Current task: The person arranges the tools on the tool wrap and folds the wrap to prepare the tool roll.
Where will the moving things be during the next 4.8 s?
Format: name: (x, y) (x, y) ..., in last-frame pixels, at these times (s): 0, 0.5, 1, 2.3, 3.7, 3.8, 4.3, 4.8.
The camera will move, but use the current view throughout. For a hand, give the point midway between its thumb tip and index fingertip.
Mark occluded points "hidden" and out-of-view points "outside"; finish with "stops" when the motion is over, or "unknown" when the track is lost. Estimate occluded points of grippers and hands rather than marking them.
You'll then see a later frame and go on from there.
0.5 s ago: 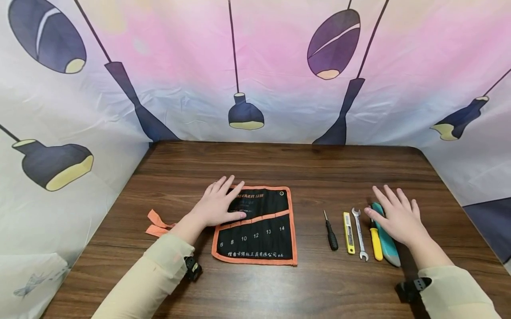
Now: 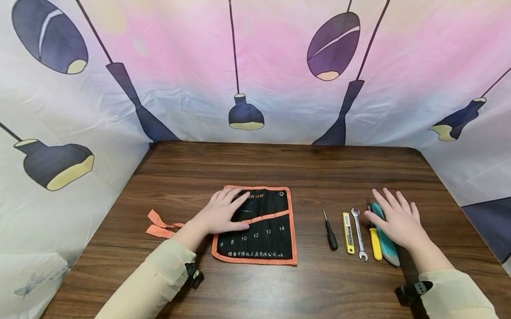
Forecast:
black tool wrap with orange trim: (255, 225) (255, 225) (254, 225) (255, 225) (245, 222) stops
left hand: (243, 209) (247, 218) (247, 219) (257, 222) (241, 217) (241, 217) (242, 215) (244, 221)

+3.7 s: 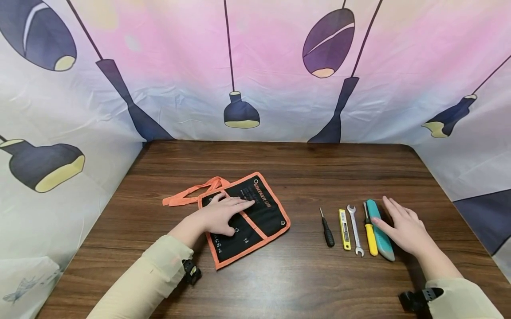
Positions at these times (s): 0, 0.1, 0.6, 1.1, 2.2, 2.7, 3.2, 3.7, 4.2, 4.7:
teal utility knife: (380, 230) (380, 230) (380, 230) (380, 229) (384, 226) (385, 223) (378, 215) (356, 208) (338, 209) (320, 213)
left hand: (238, 216) (237, 216) (239, 214) (241, 220) (238, 220) (236, 219) (236, 219) (239, 218) (243, 225) (243, 234)
right hand: (374, 208) (375, 209) (376, 214) (373, 223) (377, 223) (380, 223) (374, 214) (351, 209) (334, 212) (316, 215)

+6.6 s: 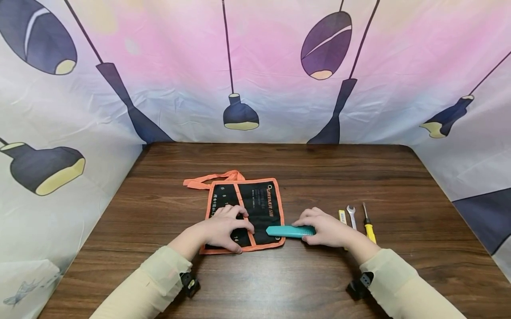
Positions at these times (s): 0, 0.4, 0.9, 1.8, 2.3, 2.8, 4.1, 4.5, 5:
teal utility knife: (295, 231) (288, 234) (279, 237) (277, 237) (277, 236) (273, 237) (263, 237) stops
right hand: (290, 233) (284, 235) (274, 238) (270, 237) (288, 237) (285, 237) (269, 238) (265, 239) (261, 239)

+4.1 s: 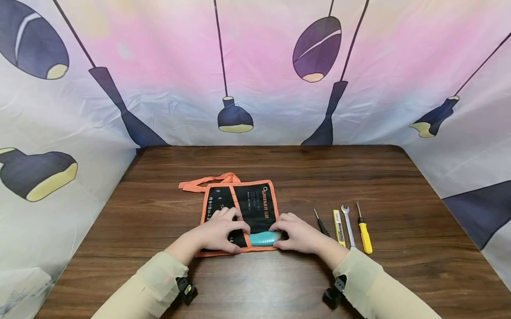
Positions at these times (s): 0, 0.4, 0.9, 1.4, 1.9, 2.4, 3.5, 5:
right hand: (265, 239) (261, 240) (257, 240) (254, 240) (250, 241) (247, 241) (247, 240) (279, 216)

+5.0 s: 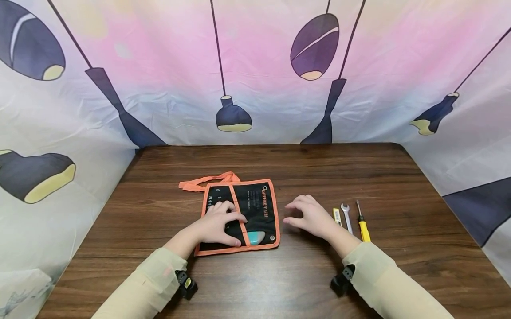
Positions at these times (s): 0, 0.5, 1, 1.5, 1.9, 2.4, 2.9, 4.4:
yellow-handled screwdriver: (363, 228) (363, 228) (363, 228) (363, 228) (363, 228) (363, 228) (366, 228) (356, 211)
right hand: (278, 216) (295, 208) (312, 206) (326, 209) (337, 210) (353, 217) (359, 222) (354, 215)

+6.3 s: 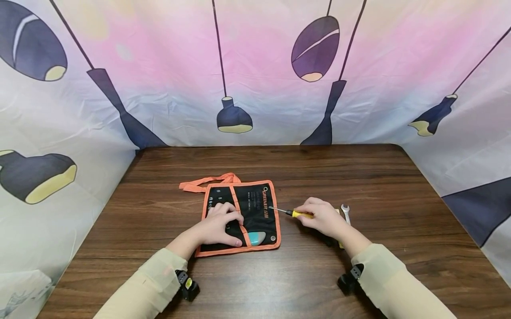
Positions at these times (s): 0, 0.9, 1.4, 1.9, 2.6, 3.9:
yellow-handled screwdriver: (295, 214) (278, 223) (271, 226) (262, 227) (256, 226) (251, 226)
right hand: (290, 216) (272, 223) (265, 227) (256, 228) (250, 227) (257, 227)

